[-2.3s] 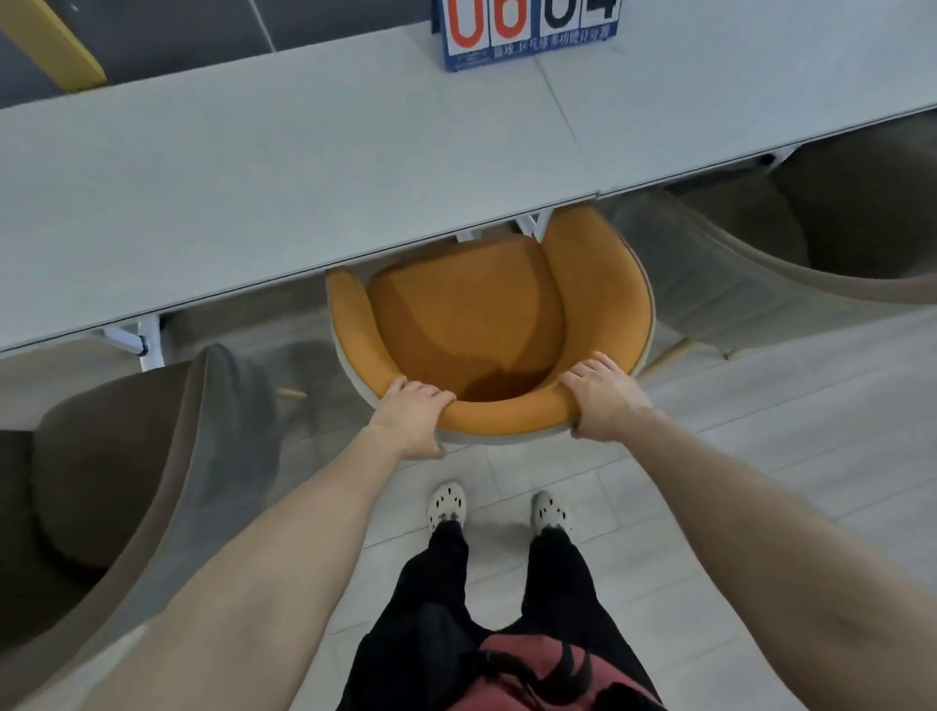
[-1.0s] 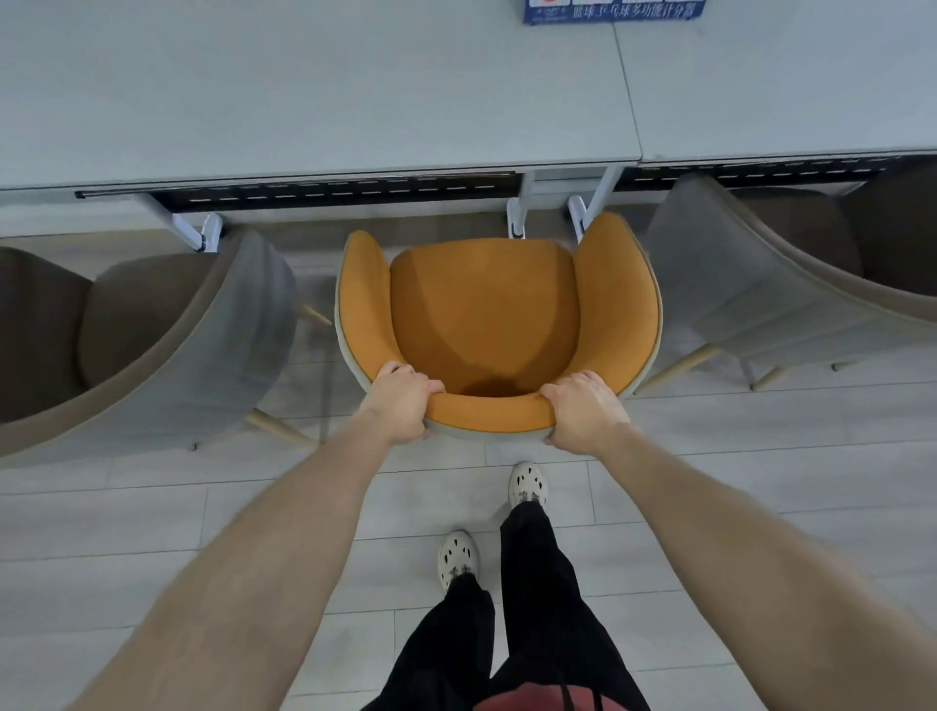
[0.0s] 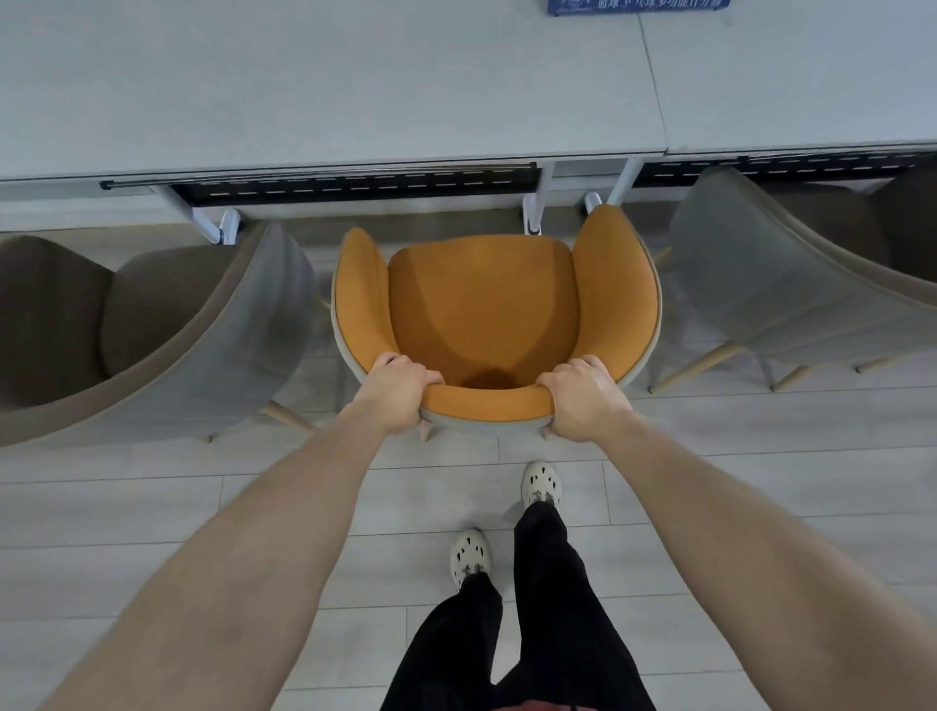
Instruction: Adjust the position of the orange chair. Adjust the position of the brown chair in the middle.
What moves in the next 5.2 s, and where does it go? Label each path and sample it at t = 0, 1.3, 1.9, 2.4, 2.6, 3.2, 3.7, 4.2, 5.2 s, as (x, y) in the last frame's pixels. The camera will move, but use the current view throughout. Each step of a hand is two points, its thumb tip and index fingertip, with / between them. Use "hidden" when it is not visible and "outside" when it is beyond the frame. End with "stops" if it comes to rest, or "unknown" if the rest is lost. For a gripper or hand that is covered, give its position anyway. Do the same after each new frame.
orange armchair: (490, 318) (492, 310) (487, 309) (457, 313) stops
brown armchair: (813, 261) (813, 261) (813, 261) (813, 261) (813, 261) (813, 261) (835, 256) (842, 268) (838, 309)
left hand: (428, 421)/(442, 392) (435, 419)/(447, 379) (469, 428)/(473, 376) (655, 393)/(653, 345) (765, 393)/(755, 345) (903, 345)/(897, 289) (884, 339)/(878, 294) (871, 343)/(873, 322) (819, 391)/(841, 370)
right hand: (544, 428)/(545, 399) (551, 425)/(551, 399) (580, 414)/(573, 370) (766, 423)/(778, 396) (890, 422)/(892, 387) outside outside outside outside

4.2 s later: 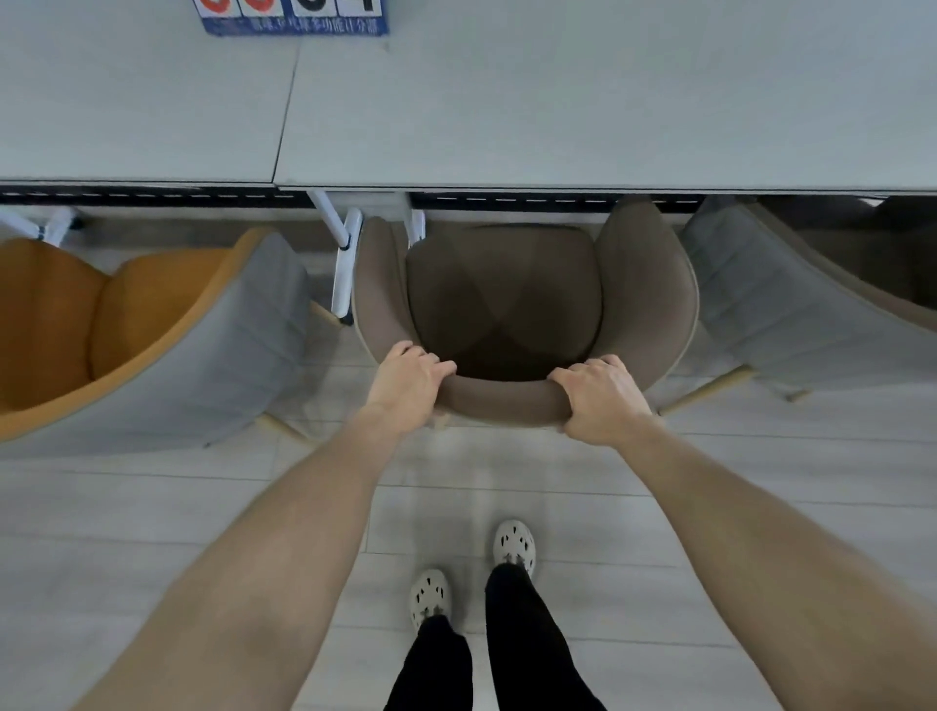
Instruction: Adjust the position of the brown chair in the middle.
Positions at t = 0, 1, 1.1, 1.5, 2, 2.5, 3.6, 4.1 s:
brown armchair: (515, 312) (478, 352) (479, 343) (483, 332) (479, 336) (481, 338) (478, 335) (450, 336)
left hand: (430, 402)/(445, 378) (363, 449)/(393, 428) (365, 438)/(392, 417) (374, 426)/(397, 403) (370, 431)/(393, 409) (371, 432)/(393, 408) (402, 472)/(416, 413) (628, 430)/(619, 390)
right hand: (561, 426)/(558, 394) (505, 495)/(516, 442) (504, 480)/(515, 430) (504, 461)/(515, 414) (499, 471)/(513, 422) (496, 471)/(512, 422) (527, 473)/(531, 410) (798, 473)/(804, 427)

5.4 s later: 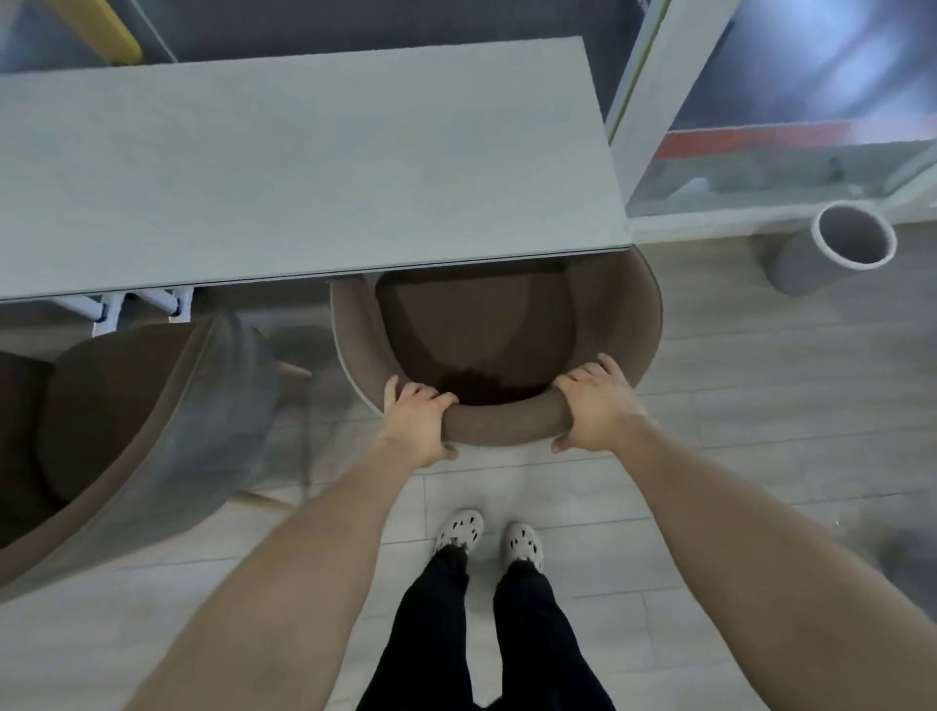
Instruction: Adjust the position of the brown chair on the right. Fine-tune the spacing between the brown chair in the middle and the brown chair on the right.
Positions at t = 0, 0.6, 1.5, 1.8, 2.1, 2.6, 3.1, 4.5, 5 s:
brown armchair: (110, 432) (110, 432) (110, 432) (110, 432) (110, 432) (110, 432) (110, 432) (110, 432) (53, 459)
brown armchair: (488, 337) (489, 348) (471, 423) (468, 424) (477, 430) (478, 405) (477, 408) (471, 438) (458, 419)
left hand: (457, 459)/(455, 405) (456, 477)/(445, 434) (413, 577)/(413, 526) (406, 569)/(409, 523) (417, 575)/(422, 530) (422, 534)/(428, 495) (423, 537)/(427, 494) (223, 539)/(220, 493) (167, 513)/(164, 444)
right hand: (546, 450)/(557, 388) (538, 473)/(552, 426) (507, 590)/(525, 526) (502, 588)/(523, 528) (511, 592)/(535, 540) (517, 551)/(537, 495) (517, 549)/(537, 493) (328, 539)/(349, 467) (330, 482)/(339, 420)

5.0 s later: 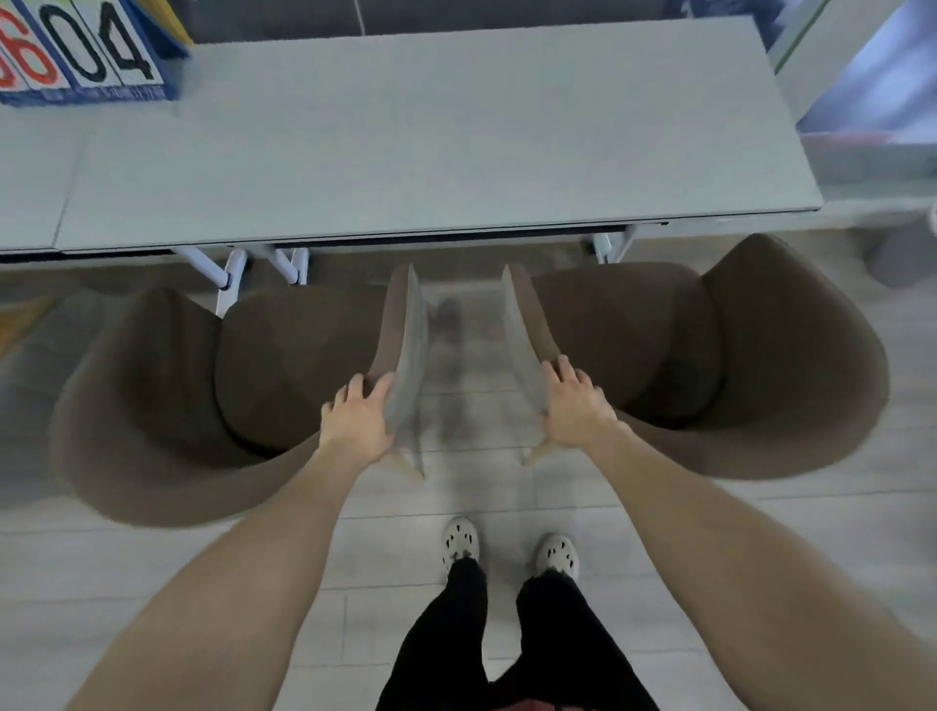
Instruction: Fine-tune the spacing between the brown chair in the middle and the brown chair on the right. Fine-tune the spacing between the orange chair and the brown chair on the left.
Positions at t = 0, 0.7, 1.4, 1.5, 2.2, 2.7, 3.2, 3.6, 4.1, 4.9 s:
orange armchair: (18, 344) (18, 344) (18, 344) (18, 344) (18, 344) (18, 344) (18, 344) (18, 344) outside outside
brown armchair: (256, 393) (258, 388) (242, 396) (238, 398) (288, 394) (315, 388) (380, 377) stops
brown armchair: (676, 359) (662, 354) (686, 338) (686, 338) (686, 338) (686, 338) (686, 338) (686, 338) hidden hidden
left hand: (396, 435)/(390, 374) (387, 423)/(393, 358) (216, 464)/(218, 449) (190, 511)/(198, 462) (184, 533)/(204, 480) (150, 533)/(170, 463) outside outside outside outside
right hand: (545, 416)/(549, 360) (572, 415)/(552, 358) (337, 472)/(339, 412) (300, 503)/(310, 433) (268, 532)/(310, 470) (220, 547)/(290, 461) outside/(32, 449) outside outside outside

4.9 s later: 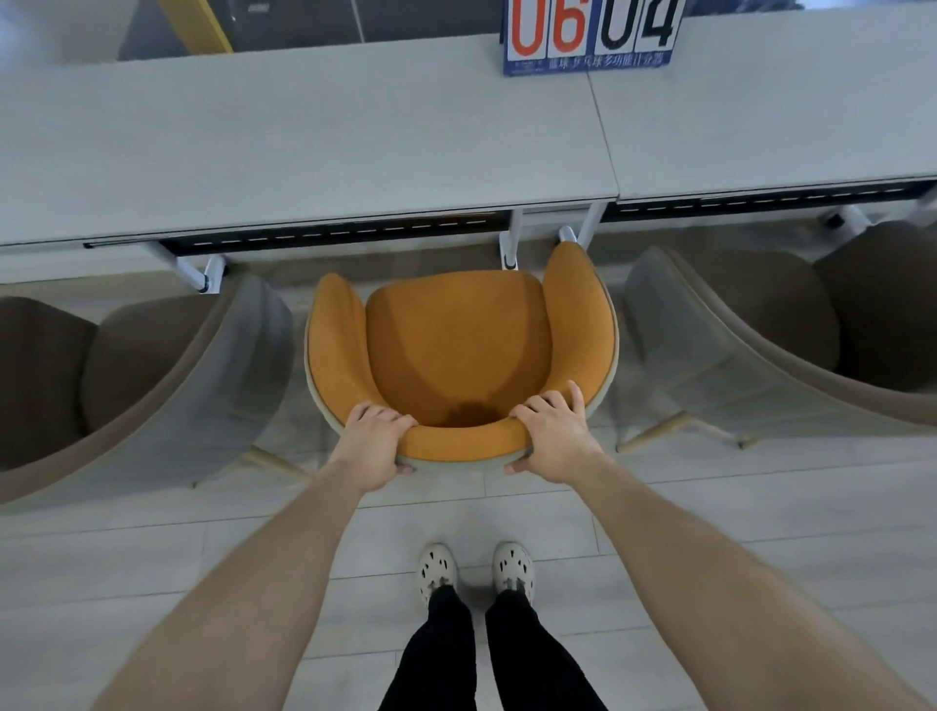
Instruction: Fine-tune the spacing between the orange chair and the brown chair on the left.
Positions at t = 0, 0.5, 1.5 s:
left hand: (414, 471)/(417, 423) (327, 458)/(331, 400) outside
right hand: (501, 470)/(509, 420) (402, 462)/(430, 406) (52, 502)/(93, 442)

